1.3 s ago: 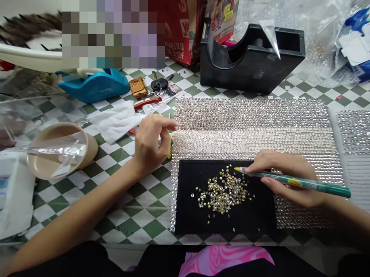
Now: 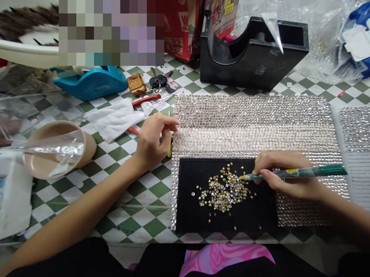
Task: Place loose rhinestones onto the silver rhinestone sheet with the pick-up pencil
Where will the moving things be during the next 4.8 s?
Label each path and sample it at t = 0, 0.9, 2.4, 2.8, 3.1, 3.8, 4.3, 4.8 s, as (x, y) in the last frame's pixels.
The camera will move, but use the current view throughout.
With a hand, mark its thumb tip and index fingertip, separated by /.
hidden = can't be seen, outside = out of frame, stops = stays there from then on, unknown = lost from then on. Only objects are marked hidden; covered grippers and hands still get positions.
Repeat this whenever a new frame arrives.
green pick-up pencil with yellow tip: (293, 173) (309, 131) (296, 177) (311, 139) (302, 137) (293, 180) (295, 182) (301, 179)
right hand: (259, 171)/(257, 178) (271, 135)/(270, 125) (263, 178)/(255, 180) (276, 135)/(272, 128) (271, 135)/(268, 128) (260, 178)/(251, 180) (263, 180)/(253, 183) (269, 176)/(258, 177)

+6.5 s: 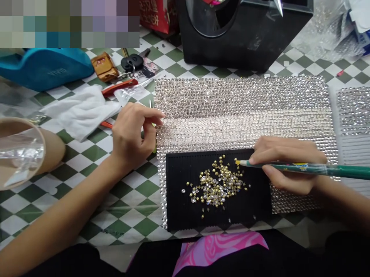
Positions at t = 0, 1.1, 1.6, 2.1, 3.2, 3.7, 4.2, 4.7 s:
green pick-up pencil with yellow tip: (304, 168) (312, 148) (307, 120) (300, 166) (292, 170) (293, 168) (308, 142) (307, 120)
right hand: (260, 165)/(252, 168) (276, 143)/(267, 138) (271, 120)/(266, 114) (261, 168)/(251, 169) (255, 170)/(245, 170) (255, 168)/(245, 167) (277, 138)/(270, 133) (275, 118)/(270, 113)

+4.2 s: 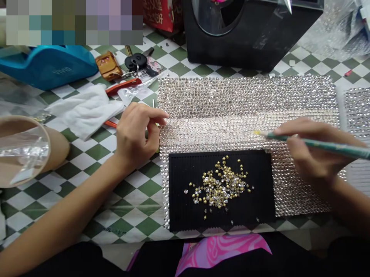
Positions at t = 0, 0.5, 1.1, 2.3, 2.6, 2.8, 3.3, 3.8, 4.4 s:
green pick-up pencil with yellow tip: (317, 144) (315, 121) (310, 162) (314, 162) (311, 163) (309, 164) (308, 166) (323, 124) hidden
right hand: (283, 139)/(276, 134) (280, 119)/(275, 113) (271, 161)/(260, 164) (278, 163)/(270, 170) (273, 163)/(267, 170) (272, 164)/(264, 170) (271, 168)/(263, 172) (289, 119)/(282, 114) unknown

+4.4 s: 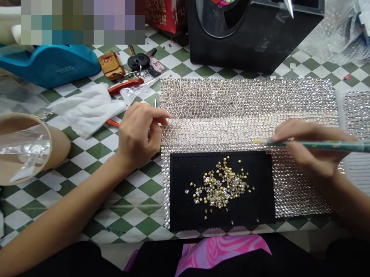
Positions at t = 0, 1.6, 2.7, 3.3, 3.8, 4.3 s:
green pick-up pencil with yellow tip: hidden (324, 132) (312, 166) (313, 166) (321, 142) (327, 123)

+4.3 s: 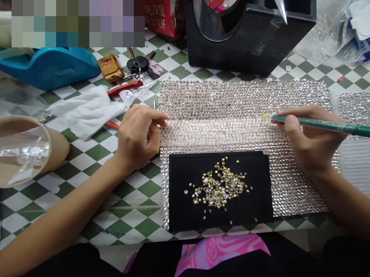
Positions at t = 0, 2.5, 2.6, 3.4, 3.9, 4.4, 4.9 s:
green pick-up pencil with yellow tip: (321, 124) (321, 160) (316, 171) (315, 183) (320, 195) (348, 124) (318, 100)
right hand: (285, 119)/(279, 116) (299, 162)/(273, 158) (279, 171)/(259, 171) (274, 179)/(272, 190) (273, 187)/(271, 195) (324, 111)/(311, 121) (286, 102)/(281, 110)

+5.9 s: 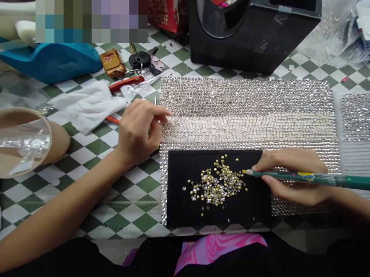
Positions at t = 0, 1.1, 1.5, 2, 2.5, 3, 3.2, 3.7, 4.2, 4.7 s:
green pick-up pencil with yellow tip: (308, 178) (322, 133) (326, 120) (320, 160) (305, 191) (307, 196) (308, 195) (313, 190) (332, 128) (327, 132)

